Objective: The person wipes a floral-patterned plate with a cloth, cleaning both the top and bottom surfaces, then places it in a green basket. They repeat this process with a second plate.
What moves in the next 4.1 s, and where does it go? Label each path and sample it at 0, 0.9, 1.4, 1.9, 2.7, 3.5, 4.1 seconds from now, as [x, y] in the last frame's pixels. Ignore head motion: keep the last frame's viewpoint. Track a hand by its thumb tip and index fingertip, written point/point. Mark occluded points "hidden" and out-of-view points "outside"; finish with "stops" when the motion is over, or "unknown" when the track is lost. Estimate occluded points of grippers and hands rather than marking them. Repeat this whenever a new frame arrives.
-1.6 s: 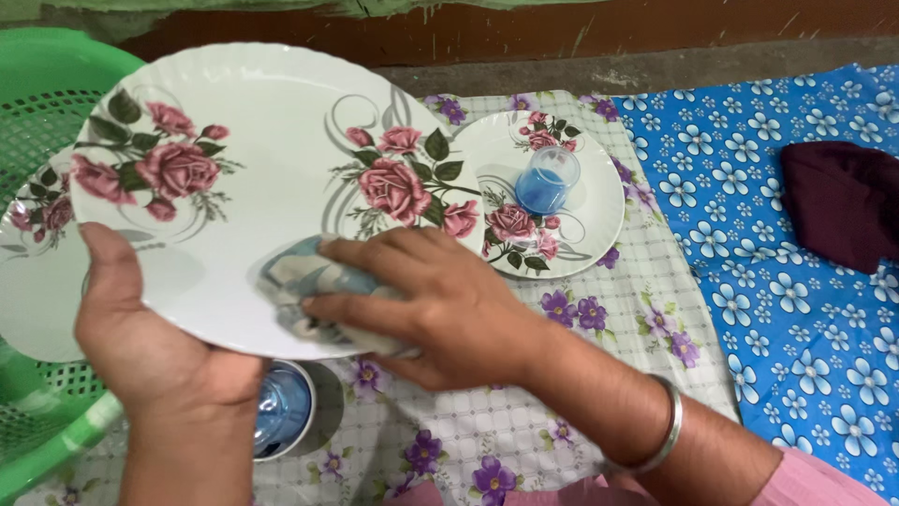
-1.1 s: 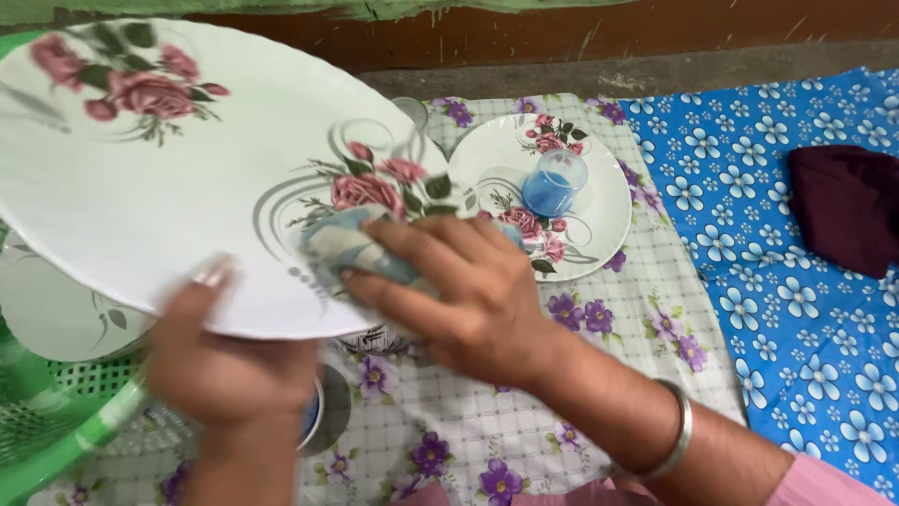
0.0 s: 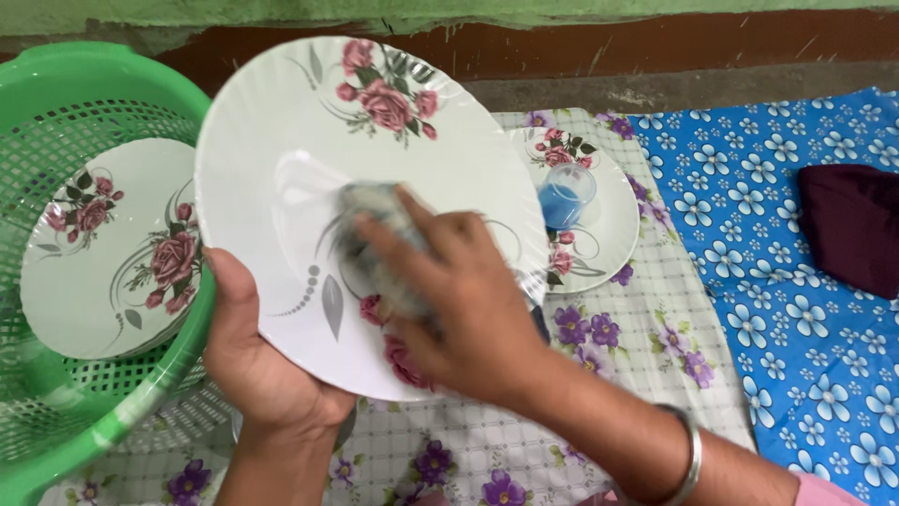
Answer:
large white rose-patterned plate: [369, 219] [346, 217] [309, 202] [327, 206] [438, 260] [251, 199] [432, 251]
blue and white cloth: [384, 246] [471, 183] [338, 285] [476, 173] [372, 232] [385, 262] [381, 226]
left hand: [213, 260]/[285, 187] [163, 251]/[254, 167] [127, 263]/[210, 176] [125, 254]/[227, 157] [322, 278]/[381, 231] [79, 264]/[151, 155] [341, 296]/[385, 234]
right hand: [408, 324]/[365, 221] [489, 233]/[461, 153] [395, 338]/[306, 297] [511, 217]/[459, 154] [393, 264]/[345, 232] [428, 302]/[359, 253] [408, 241]/[348, 219]

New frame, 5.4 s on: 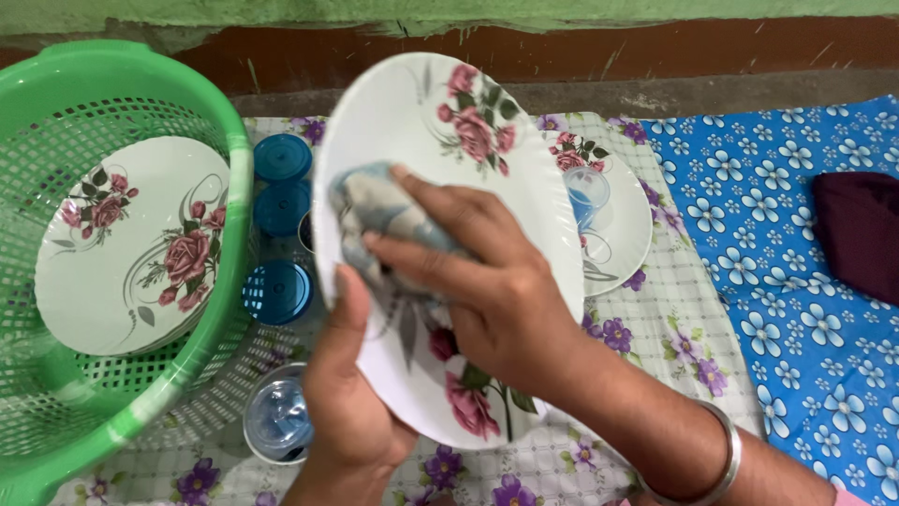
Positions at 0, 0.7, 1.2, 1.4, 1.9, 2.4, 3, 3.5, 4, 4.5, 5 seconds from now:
large white rose-patterned plate: [448, 250] [331, 208] [345, 222] [424, 257] [436, 258] [286, 201] [443, 261] [315, 211] [368, 225] [490, 280] [359, 221]
blue and white cloth: [386, 228] [472, 190] [332, 315] [355, 276] [509, 147] [394, 245] [435, 196] [448, 203] [344, 283] [459, 165] [486, 170]
left hand: [337, 273]/[405, 223] [170, 263]/[251, 153] [194, 264]/[274, 199] [301, 278]/[379, 228] [371, 324]/[410, 278] [213, 275]/[232, 204] [369, 303]/[404, 265] [179, 273]/[241, 174] [245, 273]/[303, 208] [427, 346]/[446, 279] [299, 339]/[319, 283]
right hand: [440, 262]/[372, 246] [497, 244]/[456, 177] [412, 352]/[325, 337] [408, 300]/[341, 291] [541, 209]/[495, 128] [440, 296]/[372, 245] [484, 246]/[413, 194] [477, 254]/[434, 189] [423, 344]/[331, 306] [510, 227]/[436, 162] [521, 222]/[472, 154]

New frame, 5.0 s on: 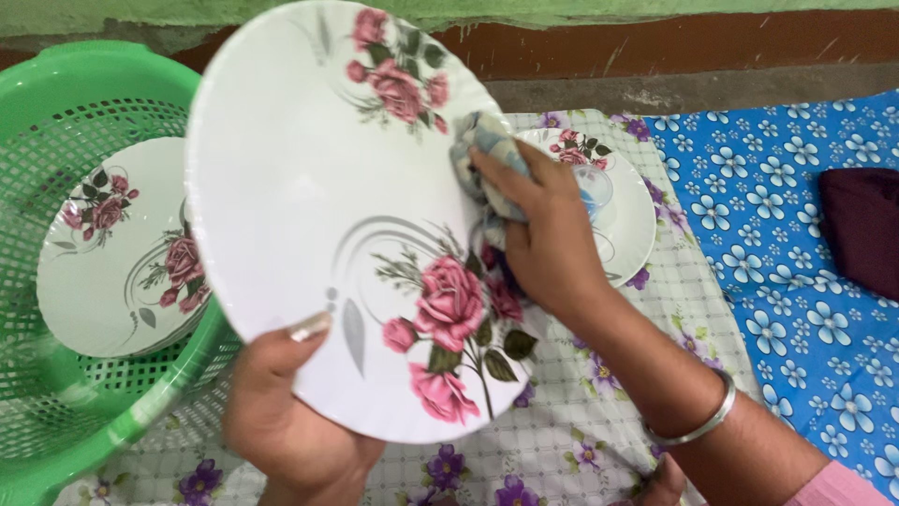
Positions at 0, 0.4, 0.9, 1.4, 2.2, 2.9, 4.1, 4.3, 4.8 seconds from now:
large white rose-patterned plate: [362, 222] [261, 194] [344, 210] [480, 275] [334, 221] [466, 279] [387, 231] [430, 255] [387, 242]
blue and white cloth: [490, 169] [418, 247] [334, 309] [469, 156] [386, 247] [471, 155] [327, 291] [356, 240] [498, 155]
left hand: [303, 341]/[322, 284] [205, 308]/[242, 278] [272, 305]/[321, 250] [432, 358]/[438, 274] [252, 291]/[284, 224] [376, 301]/[426, 265] [224, 282]/[310, 206] [318, 292]/[372, 225] [284, 300]/[315, 230]
right hand: [525, 221]/[475, 153] [456, 297]/[403, 236] [411, 350]/[326, 331] [513, 222]/[451, 147] [411, 337]/[368, 230] [508, 222]/[458, 130] [356, 353]/[289, 308] [369, 287]/[325, 239] [526, 204]/[483, 128]

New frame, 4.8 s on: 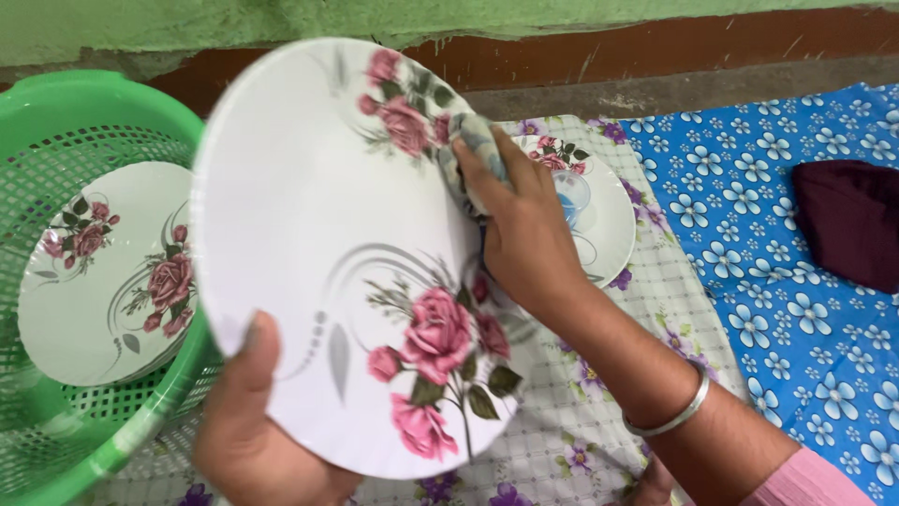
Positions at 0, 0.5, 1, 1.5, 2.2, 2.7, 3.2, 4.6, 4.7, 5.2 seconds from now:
large white rose-patterned plate: [362, 259] [180, 212] [288, 240] [257, 237] [388, 269] [397, 277] [226, 231] [330, 240] [294, 229] [356, 245]
blue and white cloth: [473, 166] [379, 276] [328, 302] [411, 231] [318, 294] [462, 160] [396, 250] [435, 194] [409, 212] [323, 274]
left hand: [257, 322]/[292, 249] [48, 334]/[102, 208] [183, 305]/[233, 223] [113, 288]/[168, 198] [284, 309]/[342, 248] [334, 356]/[364, 282] [152, 328]/[180, 261] [253, 325]/[280, 264] [223, 318]/[257, 262] [278, 318]/[308, 253]
right hand: [503, 212]/[456, 140] [452, 323]/[364, 263] [379, 351]/[309, 303] [464, 270]/[393, 219] [368, 313]/[304, 301] [492, 219]/[444, 141] [450, 300]/[390, 235] [465, 250]/[420, 179] [449, 270]/[394, 201] [356, 327]/[304, 300]

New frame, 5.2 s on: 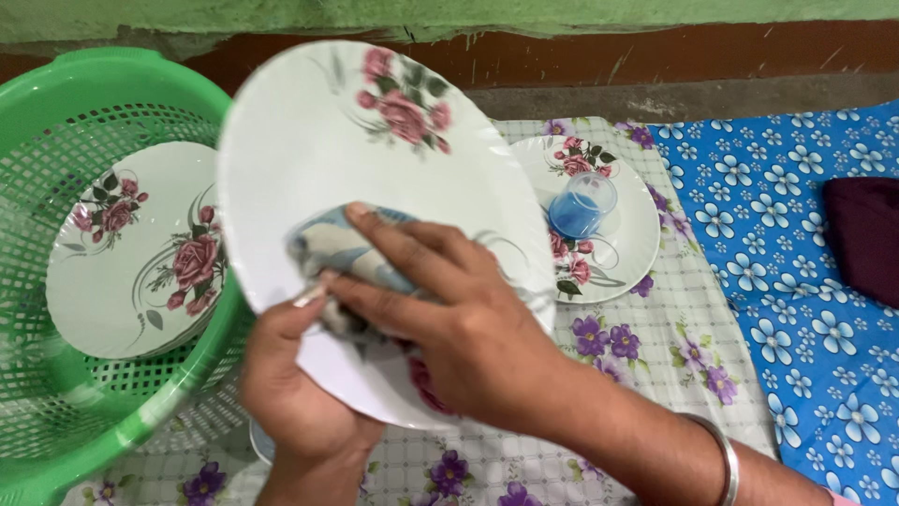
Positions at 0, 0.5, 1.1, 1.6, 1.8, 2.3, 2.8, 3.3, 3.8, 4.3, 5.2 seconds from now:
large white rose-patterned plate: [386, 235] [350, 223] [313, 204] [469, 269] [430, 247] [282, 197] [459, 261] [383, 227] [316, 205] [455, 252] [344, 209]
blue and white cloth: [354, 261] [465, 188] [324, 317] [440, 167] [483, 142] [403, 232] [379, 237] [474, 169] [390, 242] [399, 217] [465, 169]
left hand: [308, 302]/[338, 240] [276, 310]/[298, 240] [195, 288]/[242, 220] [384, 312]/[419, 247] [336, 302]/[389, 229] [142, 280]/[201, 164] [337, 293]/[382, 233] [278, 281]/[323, 210] [198, 265]/[241, 190] [353, 307]/[399, 244] [241, 290]/[262, 200]
right hand: [383, 316]/[335, 286] [487, 237]/[442, 164] [408, 382]/[308, 331] [493, 224]/[418, 163] [519, 205]/[464, 126] [443, 292]/[379, 228] [420, 275]/[350, 249] [513, 231]/[454, 151] [449, 292]/[366, 246] [460, 274]/[375, 225] [505, 225]/[444, 158]

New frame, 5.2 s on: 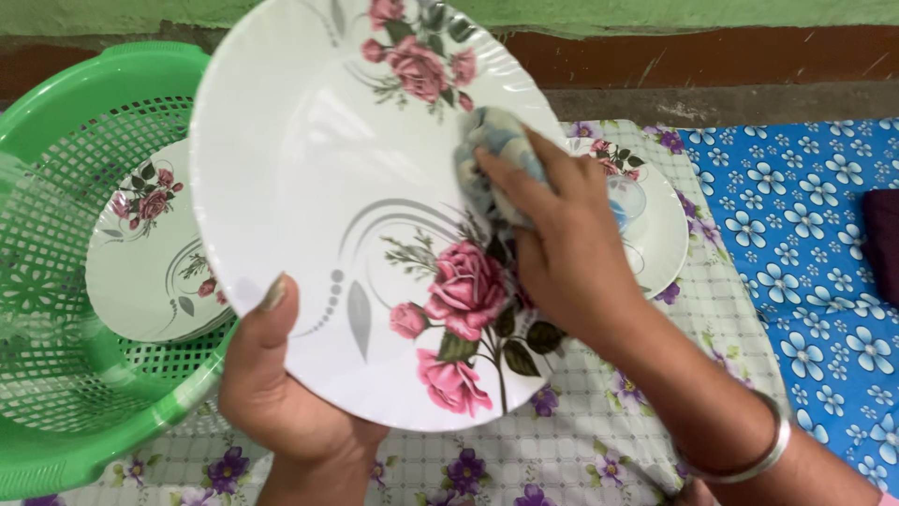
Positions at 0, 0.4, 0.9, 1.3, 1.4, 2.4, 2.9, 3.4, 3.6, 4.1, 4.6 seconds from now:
large white rose-patterned plate: [384, 205] [350, 194] [496, 271] [444, 237] [419, 222] [369, 220] [362, 220] [341, 192] [349, 197] [391, 213] [429, 224]
blue and white cloth: [499, 169] [398, 257] [448, 196] [527, 142] [519, 158] [475, 280] [436, 282] [474, 256] [460, 259] [426, 267] [515, 199]
left hand: [287, 280]/[303, 193] [242, 265]/[274, 186] [405, 311]/[440, 280] [360, 306]/[395, 262] [338, 294]/[365, 233] [210, 234]/[258, 165] [421, 319]/[424, 275] [225, 254]/[255, 195] [276, 266]/[283, 215] [307, 283]/[349, 233] [335, 293]/[371, 239]
right hand: [537, 226]/[479, 157] [449, 311]/[378, 275] [496, 242]/[425, 202] [558, 206]/[513, 132] [547, 210]/[505, 140] [514, 322]/[469, 296] [457, 355]/[442, 325] [483, 293]/[466, 282] [463, 301]/[444, 293] [466, 314]/[423, 292] [529, 265]/[497, 206]

